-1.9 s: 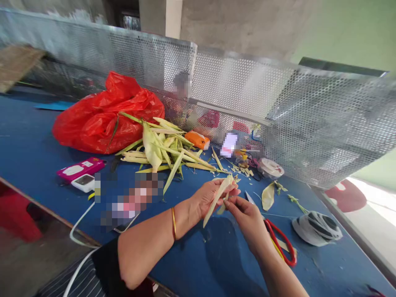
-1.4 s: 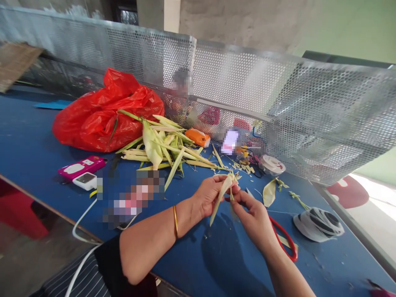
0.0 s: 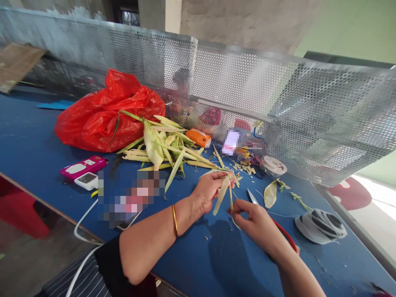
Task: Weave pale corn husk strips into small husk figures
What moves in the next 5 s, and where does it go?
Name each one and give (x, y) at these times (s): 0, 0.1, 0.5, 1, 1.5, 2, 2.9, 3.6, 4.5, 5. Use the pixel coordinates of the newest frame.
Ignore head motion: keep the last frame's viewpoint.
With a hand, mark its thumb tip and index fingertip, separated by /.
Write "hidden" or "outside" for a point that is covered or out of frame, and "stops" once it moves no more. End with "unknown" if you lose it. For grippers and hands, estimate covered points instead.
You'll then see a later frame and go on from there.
pale corn husk strips being woven: (227, 183) (227, 183) (231, 188) (237, 192) (238, 193) (239, 197) (237, 191) (233, 195) (234, 190) (232, 188)
left hand: (234, 180)/(233, 175) (235, 180)/(233, 175) (238, 188)/(241, 179) (240, 192)/(245, 185) (242, 192)/(243, 192) (242, 202)/(243, 205) (237, 182)/(244, 187) (244, 189)/(241, 186) (244, 188)/(243, 186) (241, 186)/(238, 187)
right hand: (236, 215)/(233, 220) (236, 218)/(233, 223) (245, 190)/(241, 188) (244, 191)/(244, 196) (243, 190)/(244, 193) (240, 190)/(237, 193) (247, 189)/(245, 197) (233, 198)/(234, 207) (230, 197)/(229, 206) (228, 199)/(228, 211)

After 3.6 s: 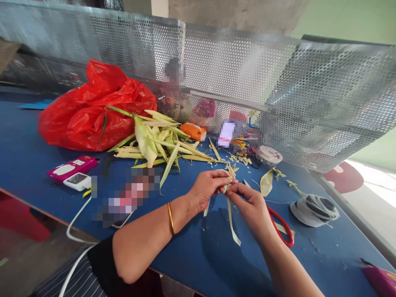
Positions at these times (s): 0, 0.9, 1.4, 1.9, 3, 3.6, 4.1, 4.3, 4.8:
pale corn husk strips being woven: (228, 186) (229, 182) (226, 180) (231, 183) (228, 186) (231, 186) (235, 187) stops
left hand: (238, 180)/(235, 177) (238, 179)/(238, 177) (234, 178)/(232, 178) (234, 182)/(237, 181) (232, 176)/(230, 182) (234, 182)/(234, 185) (240, 188)/(237, 189) (240, 188)/(234, 190) (242, 184)/(238, 190)
right hand: (228, 190)/(229, 199) (224, 189)/(224, 198) (223, 191)/(223, 203) (230, 184)/(232, 183) (232, 186)/(231, 190) (230, 186)/(228, 187) (240, 183)/(239, 187) (242, 184)/(241, 188) (244, 182)/(243, 186)

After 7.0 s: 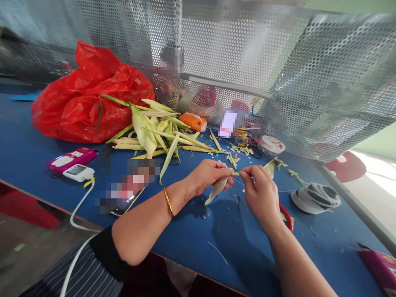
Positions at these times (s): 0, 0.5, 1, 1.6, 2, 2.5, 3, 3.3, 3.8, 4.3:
pale corn husk strips being woven: (230, 176) (226, 172) (226, 175) (229, 174) (229, 173) (231, 173) (235, 174) (237, 171) (239, 173) (238, 174)
left hand: (236, 172)/(232, 178) (231, 168)/(232, 168) (234, 168)/(231, 168) (233, 168)/(232, 174) (236, 168)/(231, 174) (238, 167)/(232, 176) (239, 182)/(244, 183) (238, 180)/(238, 175) (236, 169)/(238, 170) (245, 179)/(239, 183)
right hand: (243, 172)/(241, 178) (229, 174)/(228, 184) (228, 177)/(229, 190) (238, 173)/(234, 177) (242, 172)/(238, 178) (237, 172)/(232, 172) (237, 171)/(235, 170) (242, 167)/(242, 169) (242, 170)/(241, 171) (238, 175)/(236, 175)

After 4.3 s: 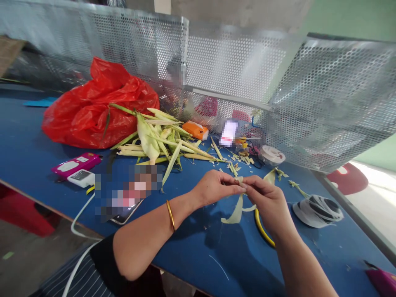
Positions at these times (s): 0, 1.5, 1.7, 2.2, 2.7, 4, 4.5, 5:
pale corn husk strips being woven: (240, 184) (238, 188) (237, 186) (236, 188) (234, 182) (221, 178) (221, 174) (225, 181)
left hand: (247, 189)/(241, 193) (244, 181)/(236, 189) (243, 180)/(236, 187) (245, 189)/(236, 190) (238, 174)/(235, 183) (229, 173)/(230, 179) (223, 167)/(228, 169) unknown
right hand: (240, 184)/(238, 185) (239, 181)/(238, 187) (233, 188)/(232, 189) (238, 188)/(230, 187) (243, 176)/(237, 174) (224, 200)/(217, 200) (221, 205)/(218, 206) (229, 194)/(219, 193)

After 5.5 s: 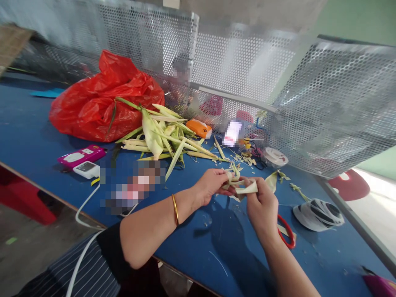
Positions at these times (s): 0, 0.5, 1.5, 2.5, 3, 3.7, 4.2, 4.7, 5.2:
pale corn husk strips being woven: (235, 180) (232, 181) (227, 174) (235, 182) (233, 181) (235, 183) (237, 182) (240, 185) (238, 187)
left hand: (236, 175)/(240, 179) (230, 175)/(237, 179) (227, 165)/(232, 172) (243, 182)/(240, 190) (237, 180)/(238, 187) (243, 187)/(241, 190) (237, 186)/(243, 187) (241, 184)/(245, 191) (241, 184)/(246, 192)
right hand: (246, 181)/(241, 182) (244, 179)/(245, 180) (237, 183)/(235, 184) (242, 179)/(238, 181) (248, 188)/(245, 183) (255, 179)/(243, 174) (250, 181)/(248, 185) (247, 183)/(247, 188) (245, 183)/(245, 189)

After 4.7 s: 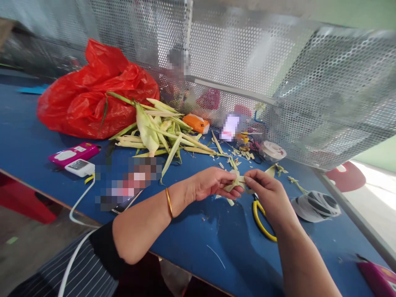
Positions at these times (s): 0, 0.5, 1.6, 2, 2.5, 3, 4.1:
pale corn husk strips being woven: (237, 180) (235, 181) (229, 178) (232, 178) (232, 178) (232, 176) (232, 182)
left hand: (238, 178)/(242, 186) (238, 178)/(243, 187) (233, 178)/(234, 182) (232, 179)/(232, 181) (230, 177)/(240, 181) (241, 182)/(242, 184) (249, 188)/(247, 193)
right hand: (244, 177)/(244, 182) (242, 177)/(242, 183) (234, 182)/(230, 184) (230, 188)/(223, 186) (216, 208)/(207, 203) (215, 204)/(207, 202) (240, 171)/(235, 187)

